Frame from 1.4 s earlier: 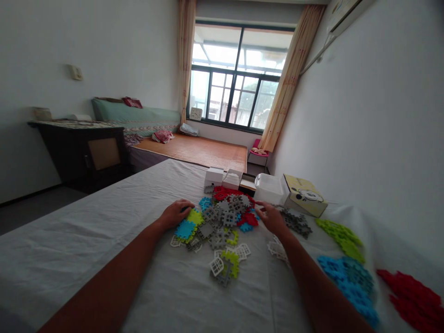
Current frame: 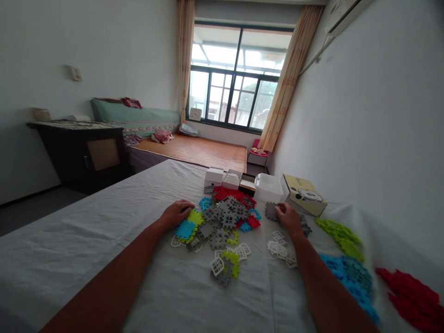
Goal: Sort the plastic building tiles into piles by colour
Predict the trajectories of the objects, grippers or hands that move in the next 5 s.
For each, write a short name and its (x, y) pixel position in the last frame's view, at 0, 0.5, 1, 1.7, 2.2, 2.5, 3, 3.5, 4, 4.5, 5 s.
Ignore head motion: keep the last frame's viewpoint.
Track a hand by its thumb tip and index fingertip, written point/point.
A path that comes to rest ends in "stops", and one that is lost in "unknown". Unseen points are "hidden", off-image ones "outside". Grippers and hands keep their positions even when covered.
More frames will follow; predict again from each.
grey plastic tile: (230, 216) (231, 215) (245, 208) hidden hidden hidden hidden hidden hidden hidden hidden
grey plastic tile: hidden hidden hidden (239, 211) (260, 208) (288, 207) hidden hidden hidden hidden hidden
grey plastic tile: hidden hidden hidden hidden hidden hidden hidden (235, 212) (278, 209) hidden hidden
grey plastic tile: hidden hidden hidden hidden hidden hidden hidden hidden hidden (237, 210) (246, 208)
right hand: (277, 207)/(279, 205) (241, 221)/(239, 207) (252, 211)/(254, 205) (244, 217)/(245, 208) (259, 212)/(260, 204) (286, 208)/(289, 202) (253, 211)/(249, 205) (245, 210)/(243, 210) (277, 208)/(277, 199) (244, 214)/(243, 201) (255, 208)/(253, 205)

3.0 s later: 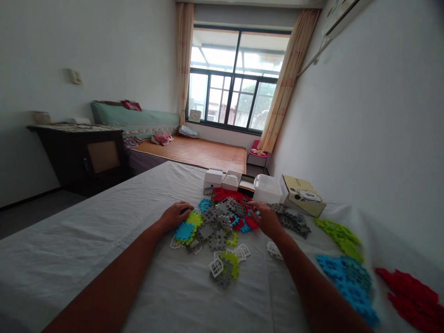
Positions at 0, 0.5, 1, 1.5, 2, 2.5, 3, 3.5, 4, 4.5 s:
grey plastic tile: hidden (234, 214) (277, 209) hidden hidden hidden hidden hidden hidden hidden
grey plastic tile: hidden hidden hidden (236, 211) (245, 209) (283, 211) hidden hidden hidden hidden
grey plastic tile: hidden hidden hidden hidden hidden hidden hidden (232, 209) (247, 204) (287, 208)
right hand: (251, 212)/(248, 206) (244, 211)/(242, 211) (275, 209)/(276, 200) (243, 215)/(242, 202) (254, 209)/(252, 206) (289, 208)/(290, 206) (255, 211)/(252, 207) (236, 218)/(233, 206) (253, 209)/(251, 202) (286, 207)/(287, 202)

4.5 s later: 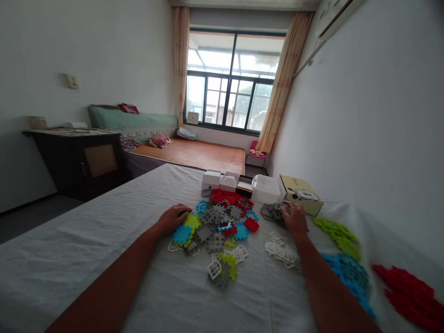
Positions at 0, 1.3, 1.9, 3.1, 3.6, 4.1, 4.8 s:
grey plastic tile: (235, 213) (234, 218) (234, 218) (289, 212) hidden hidden hidden
grey plastic tile: hidden hidden hidden hidden hidden (224, 221) (280, 199)
right hand: (284, 206)/(285, 202) (238, 225)/(233, 214) (240, 220)/(234, 213) (300, 211)/(297, 207) (229, 220)/(223, 210) (224, 230)/(223, 223) (284, 201)/(288, 197)

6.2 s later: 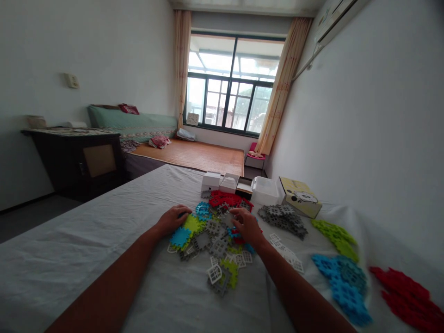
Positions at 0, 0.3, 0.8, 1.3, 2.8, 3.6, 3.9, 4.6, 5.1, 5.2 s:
grey plastic tile: (228, 219) (248, 207) (273, 212) (273, 212) hidden hidden hidden hidden hidden hidden
grey plastic tile: (218, 247) (218, 247) (218, 247) (218, 247) (216, 234) (266, 203) (267, 206) (274, 210) (269, 211) (270, 210)
right hand: (235, 222)/(230, 213) (253, 207)/(253, 200) (283, 211)/(280, 207) (220, 229)/(217, 216) (220, 236)/(215, 231) (271, 203)/(271, 201) (273, 205)/(274, 204) (282, 208)/(282, 208) (275, 208)/(275, 208) (275, 208)/(276, 208)

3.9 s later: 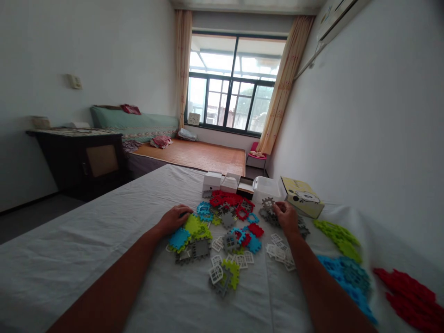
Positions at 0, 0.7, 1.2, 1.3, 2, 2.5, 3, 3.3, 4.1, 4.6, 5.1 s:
grey plastic tile: (268, 205) (275, 210) (270, 211) (271, 210) (278, 207) hidden hidden hidden hidden hidden hidden
grey plastic tile: (228, 220) (228, 220) (228, 220) (228, 220) (228, 220) (228, 220) (228, 219) (227, 221) (265, 203) hidden hidden
right hand: (274, 205)/(275, 204) (283, 208)/(284, 207) (276, 208)/(276, 208) (277, 208)/(277, 207) (286, 207)/(286, 206) (260, 215)/(259, 208) (237, 220)/(235, 212) (234, 224)/(232, 216) (267, 205)/(267, 204) (239, 238)/(232, 226) (227, 250)/(222, 233)

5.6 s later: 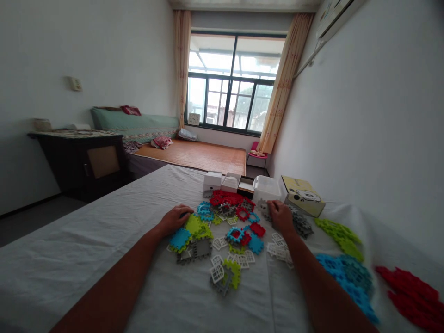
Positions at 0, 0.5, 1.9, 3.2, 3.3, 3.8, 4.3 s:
grey lattice tile: (264, 207) (278, 210) (278, 211) hidden hidden hidden hidden
red plastic tile: (258, 229) (258, 229) (250, 230) (269, 218) (297, 214) (405, 279) hidden
right hand: (269, 202)/(268, 206) (282, 206)/(282, 203) (251, 228)/(246, 226) (275, 214)/(271, 211) (304, 214)/(299, 211) (425, 279)/(415, 272) (262, 258)/(255, 243)

